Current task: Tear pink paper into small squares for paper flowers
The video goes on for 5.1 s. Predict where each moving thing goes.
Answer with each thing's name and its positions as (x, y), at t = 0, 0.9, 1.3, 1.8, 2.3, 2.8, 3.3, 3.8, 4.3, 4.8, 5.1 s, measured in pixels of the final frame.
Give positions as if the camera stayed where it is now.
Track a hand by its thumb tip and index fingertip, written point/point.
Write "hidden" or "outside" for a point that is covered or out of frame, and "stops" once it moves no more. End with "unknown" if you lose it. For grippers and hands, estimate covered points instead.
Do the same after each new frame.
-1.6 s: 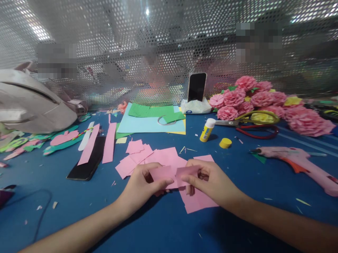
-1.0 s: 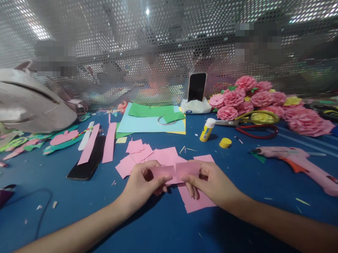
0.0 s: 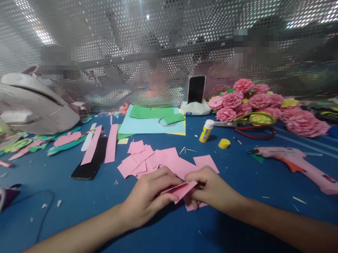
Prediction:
pink paper rectangle: (183, 167) (183, 167) (183, 167) (184, 169) (179, 133) (180, 172) (177, 180) (170, 184) (176, 193) (174, 188) (175, 180)
small pink paper square: (183, 190) (167, 163) hidden hidden hidden hidden hidden hidden hidden hidden hidden
left hand: (180, 197)/(188, 189) (167, 171)/(178, 159) (181, 169)/(183, 163) (185, 167)/(186, 165) (187, 146)/(183, 157) (179, 173)/(173, 181) (172, 165)/(175, 167) (179, 179)/(174, 174) (182, 188)/(182, 183) (183, 192)/(181, 171) (183, 191)/(178, 160)
right hand: (182, 193)/(188, 202) (198, 153)/(195, 176) (202, 152)/(198, 175) (204, 158)/(199, 182) (203, 168)/(194, 166) (188, 166)/(179, 155) (190, 170)/(181, 179) (193, 176)/(187, 192) (176, 199)/(182, 178) (177, 187)/(181, 176) (179, 175)/(187, 173)

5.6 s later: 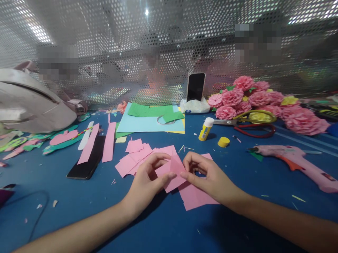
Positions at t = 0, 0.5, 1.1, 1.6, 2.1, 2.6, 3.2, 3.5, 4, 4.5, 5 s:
pink paper rectangle: (172, 174) (173, 176) (176, 176) (177, 169) (179, 172) (180, 173) (181, 173) (177, 170) (179, 171) (179, 173) (182, 177)
left hand: (176, 171)/(172, 160) (174, 171)/(175, 159) (175, 179)/(179, 156) (174, 167)/(180, 178) (175, 170)/(184, 179) (177, 173)/(186, 180) (178, 173)/(189, 181) (176, 169)/(187, 175) (177, 170)/(188, 175) (176, 171)/(188, 175) (180, 173)/(191, 178)
right hand: (179, 172)/(188, 173) (177, 175)/(184, 179) (176, 179)/(180, 177) (178, 173)/(187, 176) (178, 176)/(186, 176) (177, 177)/(188, 175) (177, 174)/(188, 176) (177, 174)/(186, 177) (177, 177)/(183, 187) (180, 172)/(190, 191) (181, 173)/(190, 191)

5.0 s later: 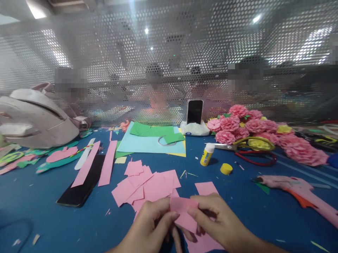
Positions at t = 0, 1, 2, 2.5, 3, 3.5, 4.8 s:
pink paper rectangle: (184, 212) (184, 213) (182, 209) (181, 207) (185, 212) (181, 208) (182, 219)
left hand: (182, 207)/(193, 213) (183, 208)/(192, 217) (178, 206)/(187, 214) (181, 205)/(191, 207) (183, 211)/(193, 215) (180, 207)/(189, 211) (186, 225)/(171, 211)
right hand: (182, 208)/(192, 230) (189, 198)/(205, 217) (179, 215)/(196, 239) (184, 201)/(199, 234) (186, 199)/(201, 226) (182, 203)/(196, 222) (192, 205)/(186, 204)

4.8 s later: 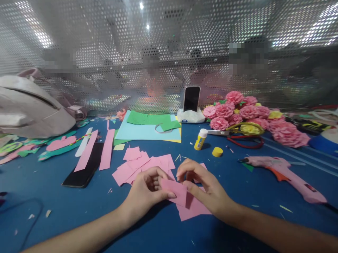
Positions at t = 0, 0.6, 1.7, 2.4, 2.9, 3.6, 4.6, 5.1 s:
pink paper rectangle: (174, 191) (171, 187) (177, 178) stops
left hand: (178, 195)/(166, 186) (173, 185)/(170, 177) (169, 184)/(175, 164) (169, 183)/(175, 164) (169, 183)/(175, 167) (169, 184)/(177, 169) unknown
right hand: (183, 180)/(178, 179) (174, 193)/(176, 186) (176, 178)/(183, 186) (176, 179)/(181, 187) (176, 179)/(184, 187) (176, 180)/(182, 189) (174, 180)/(183, 189) (174, 181)/(184, 189)

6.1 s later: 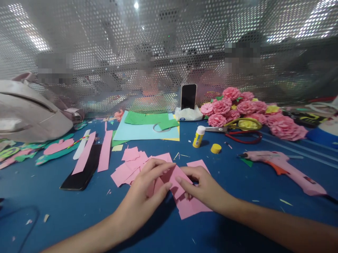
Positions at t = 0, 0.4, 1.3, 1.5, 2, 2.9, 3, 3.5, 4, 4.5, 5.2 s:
pink paper rectangle: (177, 180) (177, 180) (163, 199) (165, 191) (173, 202) (170, 182) (171, 181) (171, 180) (172, 179) (173, 180) (170, 175)
left hand: (169, 182)/(180, 166) (166, 183)/(182, 168) (165, 175)/(160, 179) (164, 173)/(155, 178) (165, 183)/(166, 175) (168, 175)/(171, 178) (168, 174)/(171, 178) (172, 180)/(165, 180) (172, 180)/(164, 181) (172, 181)/(163, 182) (171, 180)/(169, 182)
right hand: (174, 178)/(177, 188) (175, 178)/(176, 187) (178, 174)/(172, 168) (173, 187)/(177, 186) (177, 195)/(166, 175) (173, 182)/(179, 180) (174, 182)/(179, 179) (173, 178)/(175, 180) (175, 174)/(181, 180) (176, 172)/(182, 180) (173, 179)/(187, 195)

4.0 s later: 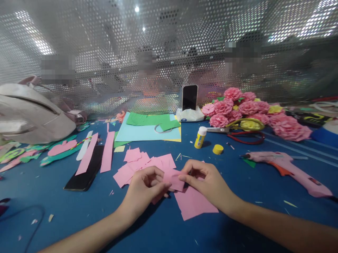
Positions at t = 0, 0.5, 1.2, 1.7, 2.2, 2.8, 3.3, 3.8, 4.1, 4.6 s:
pink paper rectangle: (174, 180) (175, 181) (172, 176) (172, 173) (172, 190) (172, 185) (173, 189) (167, 188) (166, 191) (171, 189)
left hand: (174, 181)/(166, 182) (174, 181)/(165, 183) (173, 181)/(171, 183) (169, 179)/(171, 185) (162, 176)/(170, 176) (167, 178)/(168, 180) (169, 179)/(170, 179) (165, 174)/(165, 176) (165, 174)/(166, 176) (167, 177)/(167, 178)
right hand: (177, 175)/(183, 181) (178, 173)/(184, 181) (175, 180)/(189, 196) (177, 177)/(185, 194) (178, 180)/(173, 173) (177, 182)/(175, 176) (178, 177)/(184, 185) (175, 181)/(178, 189) (172, 188)/(178, 196) (175, 181)/(178, 189)

